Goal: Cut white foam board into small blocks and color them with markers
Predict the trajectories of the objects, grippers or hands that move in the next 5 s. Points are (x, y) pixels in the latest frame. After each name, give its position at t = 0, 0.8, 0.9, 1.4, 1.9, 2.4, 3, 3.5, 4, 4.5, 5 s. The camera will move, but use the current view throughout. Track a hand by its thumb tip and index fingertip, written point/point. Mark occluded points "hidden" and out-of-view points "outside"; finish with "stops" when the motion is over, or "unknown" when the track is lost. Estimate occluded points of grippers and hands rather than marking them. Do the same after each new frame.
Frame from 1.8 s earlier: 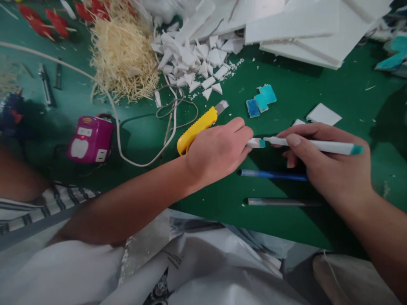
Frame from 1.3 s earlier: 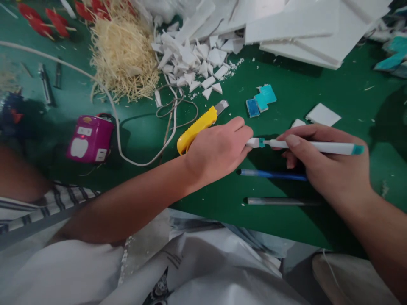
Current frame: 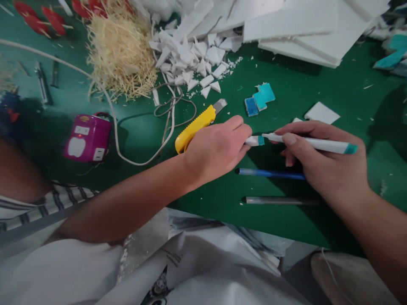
right hand: (276, 133)/(275, 137) (283, 130)/(281, 138) (280, 131)/(278, 140) (277, 134)/(275, 140) (278, 134)/(275, 144) (276, 135)/(274, 146) (278, 135)/(274, 142) (278, 137)/(281, 138) (285, 133)/(283, 136) (284, 134)/(281, 141) (284, 133)/(280, 139)

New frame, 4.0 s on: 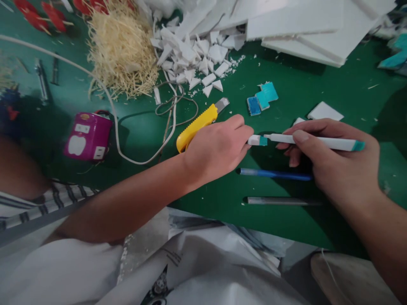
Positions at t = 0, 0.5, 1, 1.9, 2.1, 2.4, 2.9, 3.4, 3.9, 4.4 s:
white marker with teal end: (315, 141) (313, 143) (314, 143) (315, 146) (314, 145) (312, 143) (312, 144) (315, 150) (309, 146) (308, 145)
right hand: (289, 133)/(287, 136) (287, 134)/(284, 141) (287, 133)/(283, 139) (285, 134)/(284, 142) (284, 136)/(283, 142) (284, 134)/(282, 141) (285, 134)/(282, 141) (281, 137)/(279, 146) (279, 135)/(278, 144) (280, 136)/(277, 142)

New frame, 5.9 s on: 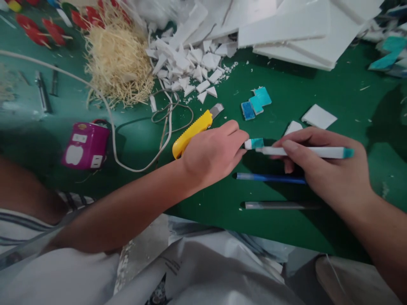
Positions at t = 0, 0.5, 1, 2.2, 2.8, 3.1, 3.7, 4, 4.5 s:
white marker with teal end: (305, 152) (303, 148) (301, 148) (302, 151) (302, 147) (306, 147) (316, 148) (313, 146) (313, 151)
right hand: (274, 140)/(275, 149) (277, 141)/(274, 143) (273, 139)/(273, 145) (273, 141)/(272, 148) (275, 139)/(273, 145) (280, 136)/(276, 144) (287, 135)/(286, 149) (286, 134)/(283, 143) (284, 138)/(280, 150)

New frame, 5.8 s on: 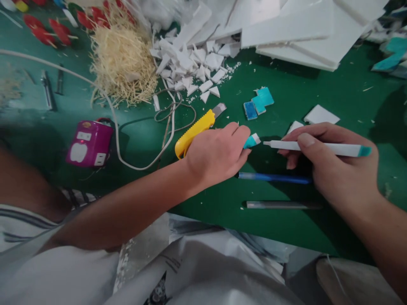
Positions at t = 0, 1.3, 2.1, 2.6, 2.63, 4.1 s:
white marker with teal end: (317, 147) (311, 153) (313, 154) (313, 152) (313, 154) (315, 147)
right hand: (291, 136)/(285, 145) (279, 140)/(277, 149) (284, 140)/(279, 150) (283, 140)/(278, 150) (283, 140)/(279, 151) (290, 135)/(283, 146)

